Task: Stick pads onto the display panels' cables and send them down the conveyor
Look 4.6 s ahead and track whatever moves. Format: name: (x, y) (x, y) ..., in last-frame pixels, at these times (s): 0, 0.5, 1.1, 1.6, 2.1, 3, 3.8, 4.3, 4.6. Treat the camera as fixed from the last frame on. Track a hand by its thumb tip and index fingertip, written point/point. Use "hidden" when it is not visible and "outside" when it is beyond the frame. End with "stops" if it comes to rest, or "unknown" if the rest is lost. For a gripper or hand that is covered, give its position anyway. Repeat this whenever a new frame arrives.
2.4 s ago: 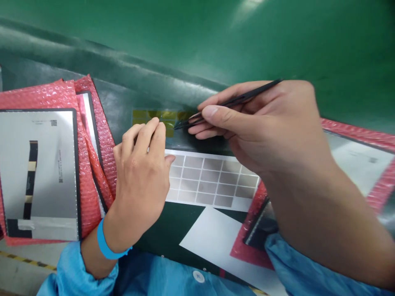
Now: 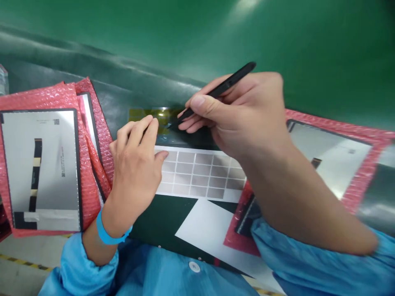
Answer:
black tweezers: (214, 94) outside outside outside outside (394, 152) (327, 126) outside outside
small yellow tape piece: hidden outside (355, 245) (340, 238) (309, 229) (287, 230) (287, 230) (287, 230) hidden
gray adhesive pad: hidden hidden hidden hidden hidden hidden (253, 155) (339, 183) (307, 238)
left hand: (158, 149)/(160, 121) (228, 179)/(253, 169) (269, 218)/(290, 220) (273, 222)/(292, 222) (268, 223)/(283, 225) (229, 168)/(236, 142) (229, 170)/(240, 145) (230, 168)/(246, 143) (287, 230)/(298, 233)
right hand: (179, 98)/(193, 106) outside outside (380, 223)/(384, 232) (383, 215)/outside (346, 148)/(354, 153) (274, 130)/(298, 135) outside (388, 239)/(376, 240)

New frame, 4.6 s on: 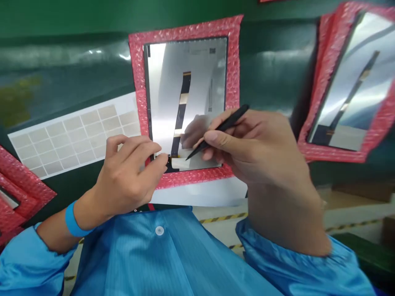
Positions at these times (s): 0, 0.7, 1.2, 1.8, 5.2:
black tweezers: (218, 131) (213, 124) (213, 125) (236, 124) hidden
left hand: (156, 163)/(165, 162) (161, 166)/(161, 163) (161, 166)/(162, 164) (156, 166)/(166, 161) (206, 106)/(198, 106)
right hand: (197, 137)/(211, 140) (186, 130)/(201, 135) (183, 129)/(201, 134) (214, 124)/(225, 129) unknown

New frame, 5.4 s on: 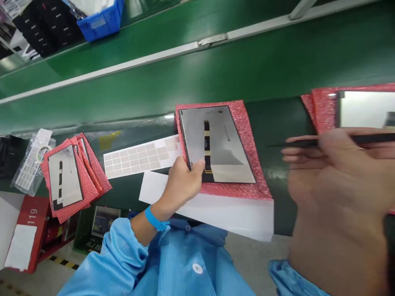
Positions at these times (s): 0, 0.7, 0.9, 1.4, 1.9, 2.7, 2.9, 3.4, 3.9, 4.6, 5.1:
black tweezers: (336, 141) (132, 120) (131, 120) (128, 121) (122, 124) (126, 121) (128, 122) (128, 122) (126, 121) (216, 114) (238, 143)
small yellow tape piece: hidden hidden hidden hidden hidden hidden hidden hidden (120, 137) (194, 134) (214, 162)
left hand: (205, 161)/(200, 167) (126, 144)/(123, 134) (126, 144)/(124, 134) (126, 144)/(124, 135) (123, 138)/(126, 144) (118, 141)/(121, 135) (123, 144)/(124, 135) (125, 145)/(124, 135) (126, 145)/(124, 135) (131, 141)/(131, 133) (195, 170)/(204, 165)
right hand: (297, 129)/(309, 139) (123, 123)/(128, 123) (123, 123)/(129, 122) (119, 124)/(127, 124) (114, 132)/(121, 129) (118, 126)/(127, 125) (120, 125)/(128, 124) (122, 127)/(125, 126) (119, 126)/(125, 125) (204, 114)/(211, 119) (221, 141)/(228, 146)

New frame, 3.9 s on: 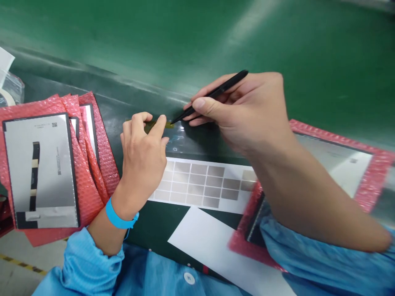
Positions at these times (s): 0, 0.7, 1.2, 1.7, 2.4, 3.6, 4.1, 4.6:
black tweezers: (210, 96) outside outside outside outside outside outside outside
small yellow tape piece: (169, 125) outside (363, 255) (363, 253) (337, 244) (323, 239) (308, 236) (297, 228)
left hand: (160, 138)/(165, 117) (197, 146)/(203, 128) (284, 231)/(312, 234) (281, 233)/(314, 239) (282, 232)/(306, 238) (282, 234)/(305, 235) (280, 232)/(305, 237) (274, 237)/(305, 234)
right hand: (182, 100)/(193, 103) outside outside outside outside (369, 221)/outside unknown

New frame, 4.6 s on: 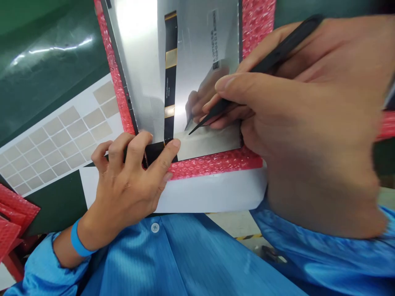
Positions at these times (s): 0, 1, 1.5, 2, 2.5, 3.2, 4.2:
black tweezers: (256, 72) (50, 84) (42, 86) hidden (198, 96) (210, 89) (228, 86)
small yellow tape piece: (170, 143) (162, 157) (162, 157) (162, 157) hidden hidden hidden
gray adhesive pad: hidden (60, 134) (60, 134) (56, 128) (165, 152) (169, 148) (171, 147)
left hand: (155, 166)/(174, 145) (81, 158)/(66, 135) (82, 157)/(67, 134) (82, 156)/(61, 129) (149, 164)/(151, 153) (148, 166)/(151, 152) (154, 167)/(157, 149)
right hand: (209, 83)/(227, 97) (28, 95)/(60, 90) (19, 105)/(60, 92) unknown

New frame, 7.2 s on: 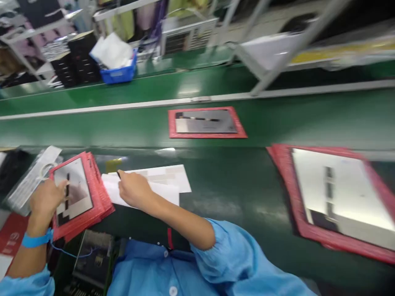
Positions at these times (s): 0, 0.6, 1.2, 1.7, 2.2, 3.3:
black tweezers: (119, 174) (210, 225) (220, 177) (338, 188) (295, 193) (140, 149)
display panel on pink bubble wrap: (73, 191) (84, 173) stops
display panel on pink bubble wrap: (206, 123) (209, 113) (201, 108) (300, 117) (231, 175) (177, 166)
blank white backing sheet: (145, 192) (167, 208) stops
left hand: (75, 172)/(71, 174) (197, 112)/(194, 97) (199, 105)/(191, 103) (310, 138)/(265, 133) (208, 176)/(204, 175) (131, 171)/(128, 160)
right hand: (123, 185)/(123, 176) (234, 231)/(201, 208) (229, 180)/(222, 176) (320, 166)/(278, 163) (260, 188)/(279, 198) (132, 149)/(141, 151)

